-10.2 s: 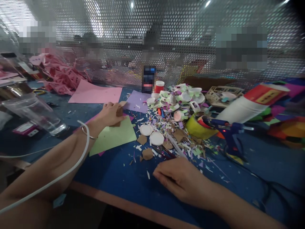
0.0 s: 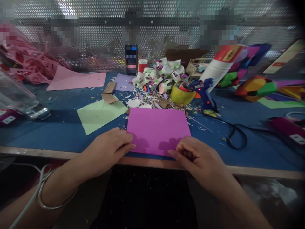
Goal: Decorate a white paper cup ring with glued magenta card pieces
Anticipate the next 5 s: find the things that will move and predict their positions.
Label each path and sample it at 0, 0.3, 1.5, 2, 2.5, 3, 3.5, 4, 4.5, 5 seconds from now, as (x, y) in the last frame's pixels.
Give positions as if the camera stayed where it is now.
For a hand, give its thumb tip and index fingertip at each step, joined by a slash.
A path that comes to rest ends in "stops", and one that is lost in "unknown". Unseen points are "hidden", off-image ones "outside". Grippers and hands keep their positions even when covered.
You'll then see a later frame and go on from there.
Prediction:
left hand: (133, 144)/(124, 152) (134, 144)/(132, 144) (149, 163)/(174, 152) (156, 163)/(170, 150) (159, 163)/(175, 152) (161, 163)/(183, 153) (162, 164)/(183, 153) (165, 164)/(180, 152) (171, 180)/(185, 162) (160, 177)/(175, 160)
right hand: (171, 149)/(183, 160) (171, 149)/(182, 159) (180, 153)/(182, 158) (185, 151)/(189, 158) (187, 152)/(193, 159) (187, 151)/(191, 155) stops

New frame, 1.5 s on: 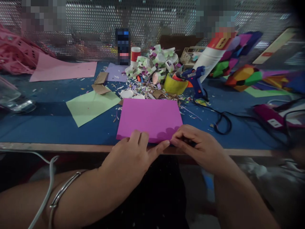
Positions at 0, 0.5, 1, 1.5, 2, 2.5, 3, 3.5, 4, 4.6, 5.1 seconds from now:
left hand: (142, 150)/(166, 139) (149, 150)/(162, 137) (152, 150)/(168, 139) (154, 150)/(175, 140) (155, 150)/(175, 140) (158, 151)/(172, 139) (163, 164)/(176, 147) (153, 162)/(167, 146) (120, 156)/(144, 145) (164, 173)/(175, 140) (165, 167)/(175, 139)
right hand: (171, 139)/(173, 145) (176, 137)/(180, 144) (179, 138)/(183, 144) (178, 138)/(182, 141) (180, 138)/(183, 142) (180, 138)/(183, 143) (180, 138)/(183, 142) (179, 138)/(182, 141) (180, 137)/(182, 141) (180, 140)/(183, 141) (179, 153)/(177, 141)

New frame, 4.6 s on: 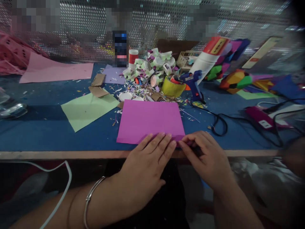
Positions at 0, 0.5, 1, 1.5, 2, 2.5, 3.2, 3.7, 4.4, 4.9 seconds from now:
magenta card sheet: (151, 121) (152, 121) (152, 121) (152, 121) (152, 121) (152, 123) (156, 107) outside (130, 61) (128, 52)
left hand: (166, 178)/(176, 144) (166, 171)/(176, 142) (166, 173)/(177, 143) (167, 169)/(178, 143) (163, 166)/(175, 143) (126, 166)/(131, 136) (120, 111)/(123, 111) (114, 30)/(115, 10) (135, 76)/(135, 80) (132, 73)/(132, 76)
right hand: (181, 143)/(183, 144) (179, 156)/(178, 144) (181, 158)/(184, 143) (179, 159)/(180, 142) (177, 158)/(180, 143) (177, 157)/(180, 145) (200, 132)/(201, 128) (188, 60)/(192, 53) (160, 79)/(159, 77) (153, 89)/(149, 85)

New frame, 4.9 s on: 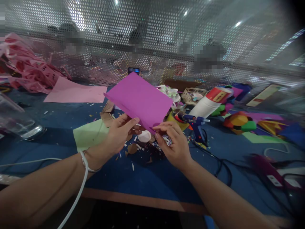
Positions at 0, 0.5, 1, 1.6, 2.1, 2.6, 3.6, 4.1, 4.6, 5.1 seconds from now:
magenta card sheet: (139, 101) (141, 103) (143, 105) (144, 104) (143, 104) (140, 104) (136, 97) (137, 89) (136, 82) (128, 77)
dark-handled scissors: (154, 151) (154, 151) (154, 151) (154, 151) (154, 151) (154, 151) (154, 151) (154, 151) (152, 150) (152, 143)
white paper cup ring: (144, 136) (144, 136) (144, 136) (144, 136) (144, 136) (144, 136) (144, 136) (144, 136) (144, 136) (132, 137)
left hand: (141, 118)/(140, 118) (141, 118)/(140, 120) (141, 120)/(141, 121) (144, 123)/(143, 124) (145, 123)/(143, 123) (145, 124)/(143, 121) (120, 102)/(119, 107) (130, 110)/(129, 111) (125, 106)/(121, 108) (125, 106)/(120, 109)
right hand: (158, 134)/(154, 130) (163, 131)/(153, 132) (162, 132)/(153, 131) (161, 133)/(154, 136) (162, 134)/(154, 136) (160, 136)/(153, 135) (165, 129)/(164, 128) (163, 131)/(164, 127) (153, 152)/(154, 152) (153, 145)/(155, 148)

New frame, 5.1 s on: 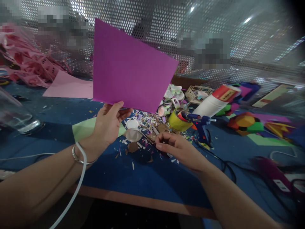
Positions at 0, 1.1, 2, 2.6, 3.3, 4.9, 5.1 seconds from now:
magenta card sheet: (131, 70) (156, 90) (136, 94) (136, 104) (133, 107) (138, 111) (138, 113)
dark-handled scissors: (153, 142) (144, 141) (166, 132) (164, 137) (166, 136) (173, 133) (172, 133)
white paper cup ring: (133, 135) hidden (135, 146) stops
left hand: (127, 102)/(121, 104) (139, 113)/(138, 119) (125, 99)/(122, 106) (129, 101)/(127, 106) (126, 102)/(115, 94) (127, 99)/(119, 97) (126, 106)/(121, 100)
right hand: (156, 144)/(157, 147) (144, 140)/(145, 141) (161, 138)/(164, 132) (160, 140)/(161, 134) (162, 140)/(162, 136) (170, 135)/(171, 139) (169, 136)/(173, 141)

